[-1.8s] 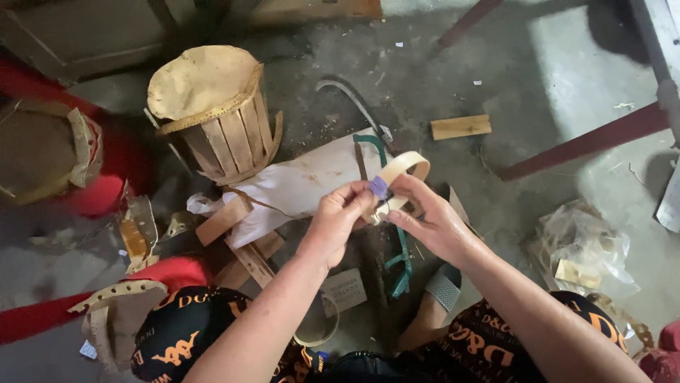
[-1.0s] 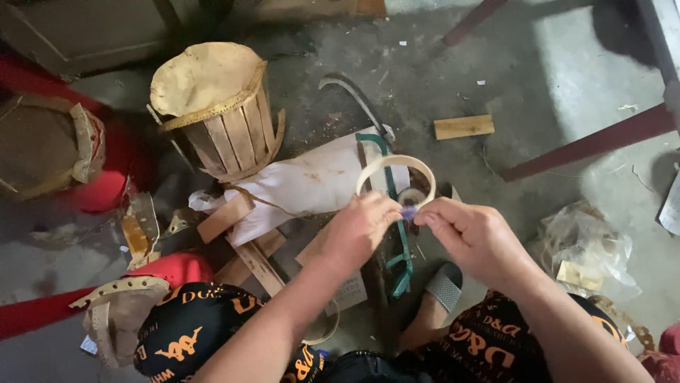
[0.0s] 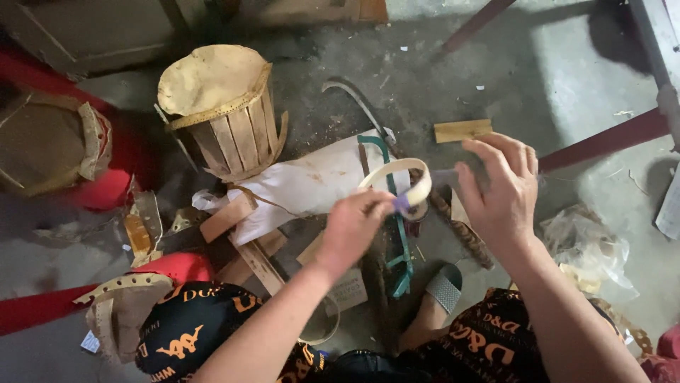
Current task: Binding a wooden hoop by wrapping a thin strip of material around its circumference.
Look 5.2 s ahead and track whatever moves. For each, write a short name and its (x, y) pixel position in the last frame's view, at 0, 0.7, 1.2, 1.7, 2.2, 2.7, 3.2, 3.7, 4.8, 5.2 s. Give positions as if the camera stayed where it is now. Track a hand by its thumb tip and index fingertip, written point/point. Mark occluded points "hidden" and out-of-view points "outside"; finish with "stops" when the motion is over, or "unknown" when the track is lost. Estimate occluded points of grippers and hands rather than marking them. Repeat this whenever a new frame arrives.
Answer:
pale wooden hoop: (395, 185) (392, 188) (369, 164) (406, 203) (412, 219) (411, 226) (397, 206) (386, 201) (420, 245) (417, 240)
thin purple binding strip: (403, 202) (374, 181) (373, 177) (416, 212) (427, 232) (429, 249) (401, 207) (377, 185) (434, 259) (418, 242)
left hand: (394, 205)/(398, 202) (367, 188)/(369, 191) (364, 180)/(364, 178) (407, 216)/(404, 216) (417, 238)/(415, 241) (423, 254)/(411, 253) (393, 212)/(396, 211) (366, 186)/(372, 192) (422, 265)/(415, 267) (409, 246)/(408, 223)
right hand: (459, 163)/(466, 145) (415, 203)/(412, 188) (382, 233)/(394, 233) (444, 193)/(443, 226) (435, 177)/(437, 216) (413, 191)/(425, 209) (433, 169)/(435, 154) (390, 221)/(387, 239) (439, 181)/(443, 205) (412, 203)/(418, 215)

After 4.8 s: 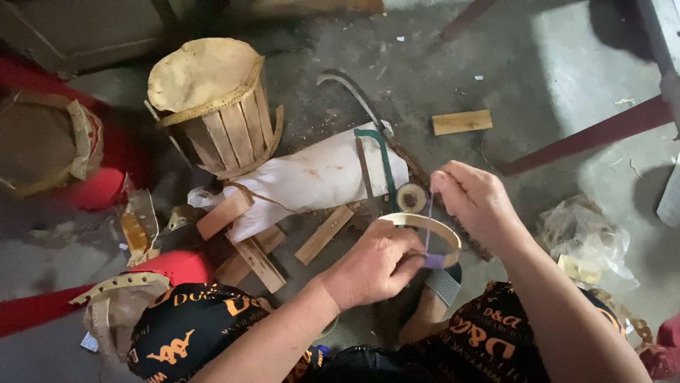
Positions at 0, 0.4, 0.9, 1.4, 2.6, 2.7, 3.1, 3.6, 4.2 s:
pale wooden hoop: (419, 239) (415, 234) (370, 193) (370, 191) (387, 199) (397, 208) (401, 222) (368, 190) (387, 203)
thin purple binding strip: (432, 253) (416, 237) (350, 172) (356, 172) (412, 215) (415, 226) (412, 239) (355, 183) (362, 192)
left hand: (421, 259)/(413, 261) (407, 241)/(406, 217) (339, 172)/(342, 179) (347, 172)/(349, 182) (402, 226)/(396, 221) (406, 236)/(403, 229) (408, 248)/(408, 225) (347, 186)/(354, 176) (353, 192)/(359, 181)
right hand: (437, 175)/(441, 199) (410, 198)/(416, 210) (406, 195)/(398, 192) (390, 217)/(378, 218) (455, 177)/(445, 181) (453, 171)/(444, 177) (416, 186)/(416, 187) (428, 168)/(427, 157) (378, 221)/(374, 217)

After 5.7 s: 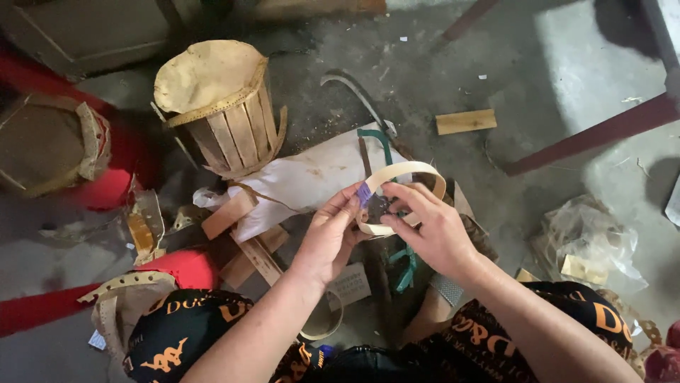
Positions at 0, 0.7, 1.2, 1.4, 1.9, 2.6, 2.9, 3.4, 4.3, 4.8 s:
pale wooden hoop: (401, 198) (407, 203) (409, 205) (407, 203) (402, 198) (393, 201) (385, 217) (392, 211) (391, 217) (393, 223)
thin purple binding strip: (364, 194) (373, 200) (375, 203) (375, 202) (369, 198) (376, 198) (378, 205) (386, 204) (403, 215) (412, 221)
left hand: (358, 196)/(368, 182) (364, 204)/(372, 192) (368, 205)/(379, 194) (368, 203)/(377, 193) (362, 200)/(371, 192) (371, 202)/(377, 192) (381, 211)/(388, 192) (379, 219)/(371, 170) (384, 236)/(386, 178) (385, 235)/(382, 177)
right hand: (385, 217)/(382, 186) (400, 207)/(393, 208) (402, 203)/(395, 203) (396, 208)/(391, 209) (380, 216)/(379, 216) (375, 217)/(372, 215) (380, 216)/(375, 211) (390, 214)/(384, 203) (384, 227)/(386, 215) (389, 224)/(393, 220)

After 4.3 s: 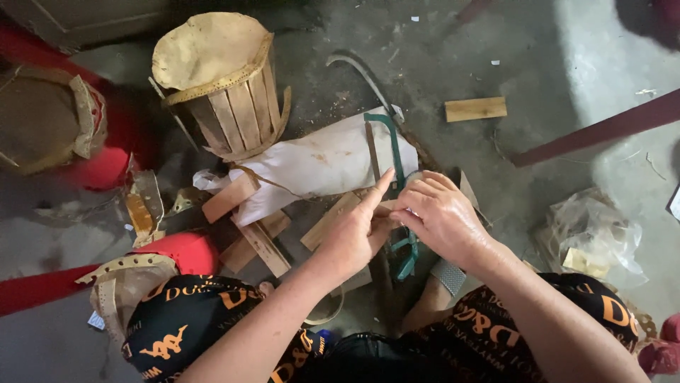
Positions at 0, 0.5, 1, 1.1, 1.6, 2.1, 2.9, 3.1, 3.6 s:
pale wooden hoop: (397, 211) (398, 216) (396, 223) (397, 222) (385, 202) (384, 199) (375, 190) (380, 196) (375, 200)
thin purple binding strip: (410, 209) (418, 216) (412, 230) (413, 228) (388, 177) (386, 177) (400, 187) hidden hidden
left hand: (390, 229)/(394, 170) (390, 229)/(390, 169) (388, 240)/(393, 175) (389, 237)/(396, 175) (367, 198)/(352, 153) (370, 197)/(352, 153) (383, 207)/(378, 153) (388, 218)/(386, 160) (387, 226)/(408, 170)
right hand: (390, 220)/(392, 208) (395, 217)/(399, 213) (427, 186)/(429, 184) (429, 183)/(432, 182) (411, 202)/(401, 183) (390, 209)/(390, 211) (394, 206)/(388, 201) (391, 210)/(389, 203) (401, 212)/(407, 214)

